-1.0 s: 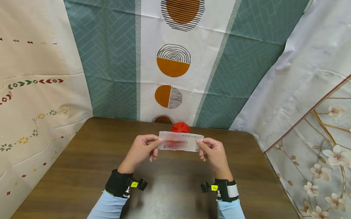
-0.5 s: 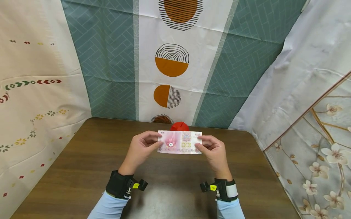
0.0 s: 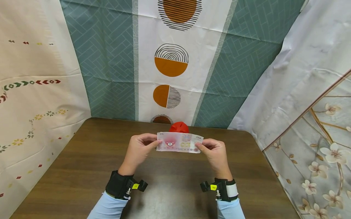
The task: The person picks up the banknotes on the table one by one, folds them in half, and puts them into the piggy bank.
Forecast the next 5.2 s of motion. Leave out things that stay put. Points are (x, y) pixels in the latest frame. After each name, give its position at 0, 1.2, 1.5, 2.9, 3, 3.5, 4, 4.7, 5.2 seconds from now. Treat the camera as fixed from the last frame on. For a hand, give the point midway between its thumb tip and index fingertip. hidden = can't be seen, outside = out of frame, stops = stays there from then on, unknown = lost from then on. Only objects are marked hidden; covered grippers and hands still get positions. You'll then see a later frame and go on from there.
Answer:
pink play banknote: (179, 142) (178, 158) (183, 153) (176, 154) (175, 155) (177, 161) (177, 160) stops
left hand: (160, 140) (164, 143) (161, 139) (168, 144) (169, 145) (175, 151) (174, 149) (171, 148) (170, 147)
right hand: (196, 144) (183, 153) (188, 144) (184, 145) (183, 145) (177, 149) (179, 149) (184, 148) (186, 146)

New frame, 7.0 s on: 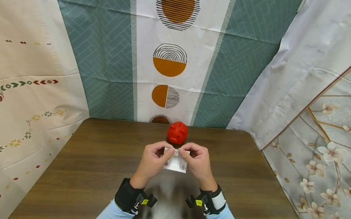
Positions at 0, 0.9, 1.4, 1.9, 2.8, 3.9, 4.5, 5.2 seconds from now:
pink play banknote: (176, 161) (175, 160) (175, 151) (178, 140) (174, 155) stops
left hand: (173, 151) (173, 150) (174, 148) (175, 148) (172, 148) (167, 146) stops
right hand: (178, 150) (176, 148) (176, 145) (177, 142) (175, 147) (178, 146) stops

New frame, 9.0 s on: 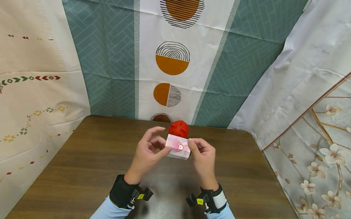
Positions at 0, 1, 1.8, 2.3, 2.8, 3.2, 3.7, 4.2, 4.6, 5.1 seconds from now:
left hand: (166, 140) (167, 147) (174, 149) (175, 150) (175, 149) (172, 147) (170, 145) (168, 145) (170, 147) (173, 149)
right hand: (187, 141) (181, 151) (178, 148) (176, 149) (180, 149) (182, 147) (185, 146) (186, 145) (183, 147) (181, 149)

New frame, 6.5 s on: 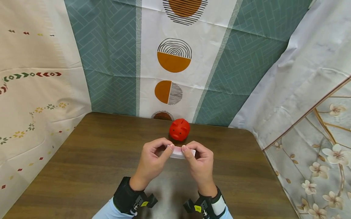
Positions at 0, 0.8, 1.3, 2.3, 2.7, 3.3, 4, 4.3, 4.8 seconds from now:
pink play banknote: (179, 153) (178, 150) (179, 149) (179, 153) (179, 155) (176, 148) (177, 143) (177, 149) (178, 153)
left hand: (173, 148) (170, 145) (169, 144) (175, 150) (176, 151) (175, 147) (171, 141) (175, 146) (176, 149)

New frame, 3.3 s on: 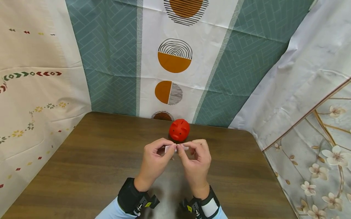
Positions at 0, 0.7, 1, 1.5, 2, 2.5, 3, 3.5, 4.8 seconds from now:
right hand: (178, 146) (184, 143) (183, 145) (179, 149) (180, 149) (183, 147) (186, 146) (186, 146) (182, 147)

